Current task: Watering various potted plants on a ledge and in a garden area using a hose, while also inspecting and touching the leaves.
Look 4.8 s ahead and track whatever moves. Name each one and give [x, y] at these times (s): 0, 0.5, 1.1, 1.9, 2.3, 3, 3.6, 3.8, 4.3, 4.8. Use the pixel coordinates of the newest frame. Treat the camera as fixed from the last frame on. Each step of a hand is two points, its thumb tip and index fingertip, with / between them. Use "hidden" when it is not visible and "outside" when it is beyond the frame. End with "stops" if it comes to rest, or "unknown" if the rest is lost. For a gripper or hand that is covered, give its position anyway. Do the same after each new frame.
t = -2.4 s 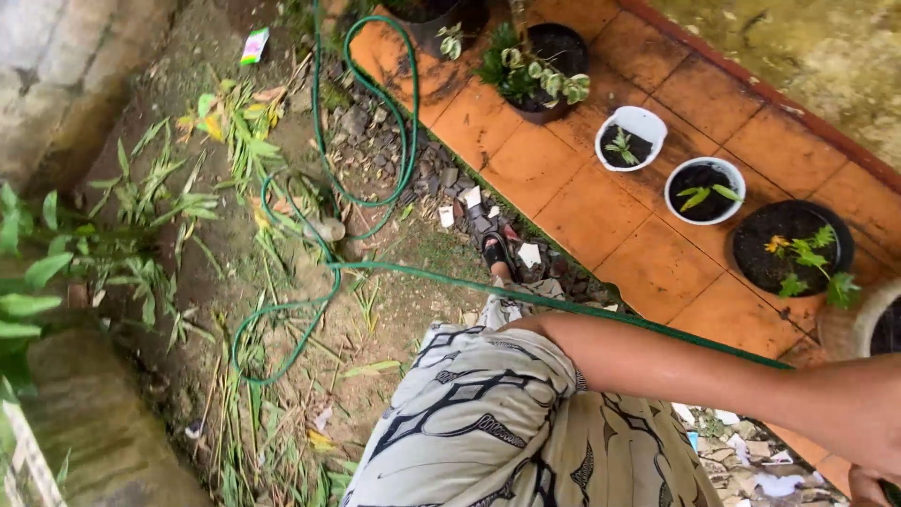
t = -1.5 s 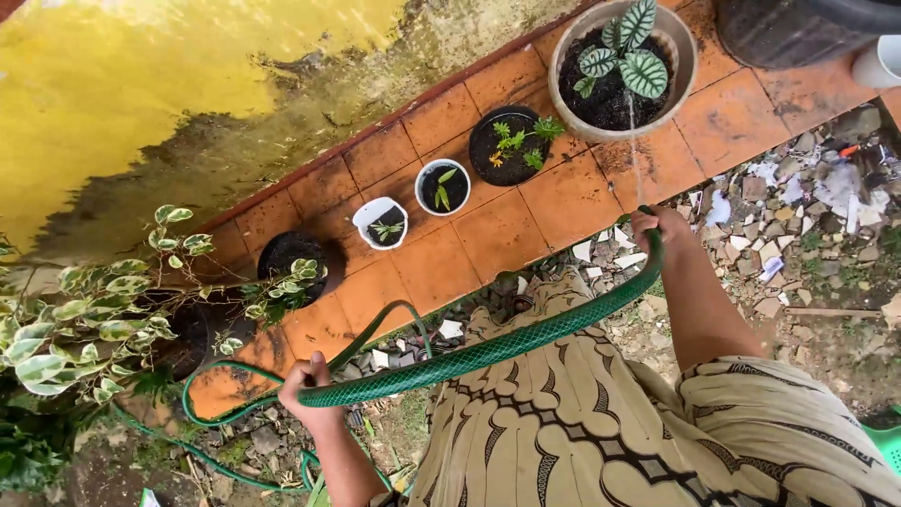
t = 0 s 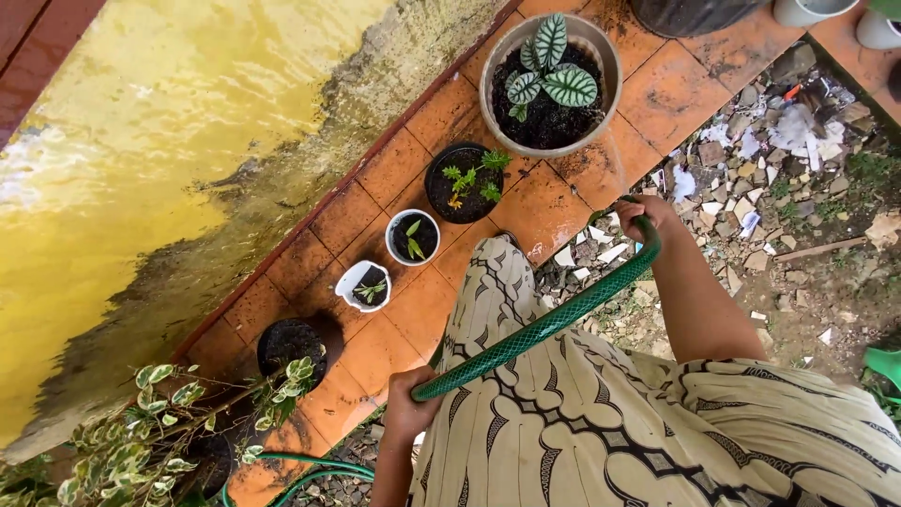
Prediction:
green garden hose: [546, 328] [537, 240] [562, 196] [631, 162] [649, 155] [657, 160] [663, 147] [661, 148] [668, 147] [671, 142]
left hand: [448, 378]/[433, 398] [442, 284]/[421, 301] [460, 219]/[445, 256] [563, 191]/[538, 232] [597, 196]/[574, 238] [628, 191]/[607, 238] [629, 183]/[609, 228] [629, 172]/[610, 216] [641, 152]/[619, 199] [645, 149]/[622, 197]
right hand: [633, 193]/[627, 200] [643, 150]/[637, 156] [662, 111]/[654, 118] [640, 67]/[643, 76] [638, 63]/[640, 71] [607, 78]/[611, 83] [655, 50]/[660, 51] [685, 60]/[681, 65] [699, 69]/[690, 77] [709, 64]/[705, 67]

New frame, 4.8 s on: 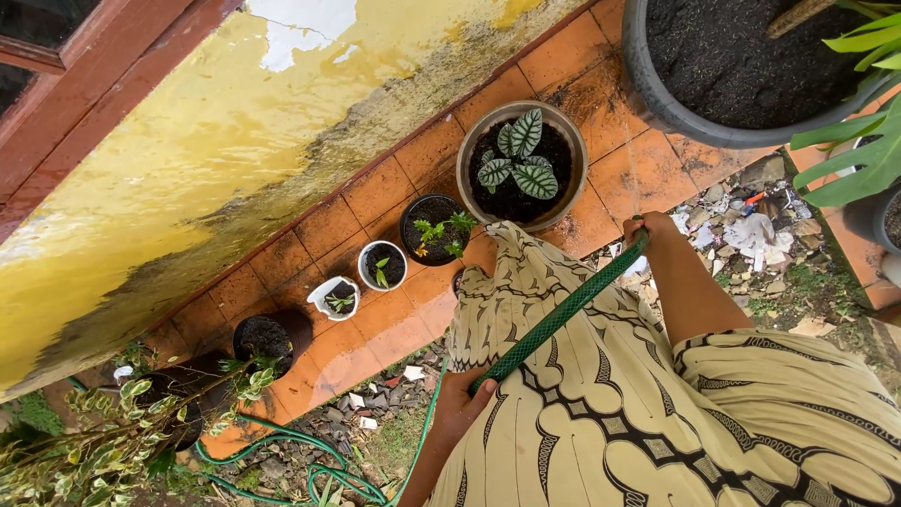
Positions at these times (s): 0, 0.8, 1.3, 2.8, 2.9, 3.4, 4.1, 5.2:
green garden hose: [563, 314] [569, 322] [566, 325] [567, 328] [567, 327] [566, 333] [562, 337] [569, 330]
right hand: [641, 214]/[634, 220] [670, 275]/[665, 271] [668, 281]/[664, 274] [674, 286]/[668, 277] [675, 285]/[669, 276] [660, 280]/[652, 276] [644, 300]/[642, 291] [630, 246]/[632, 250]

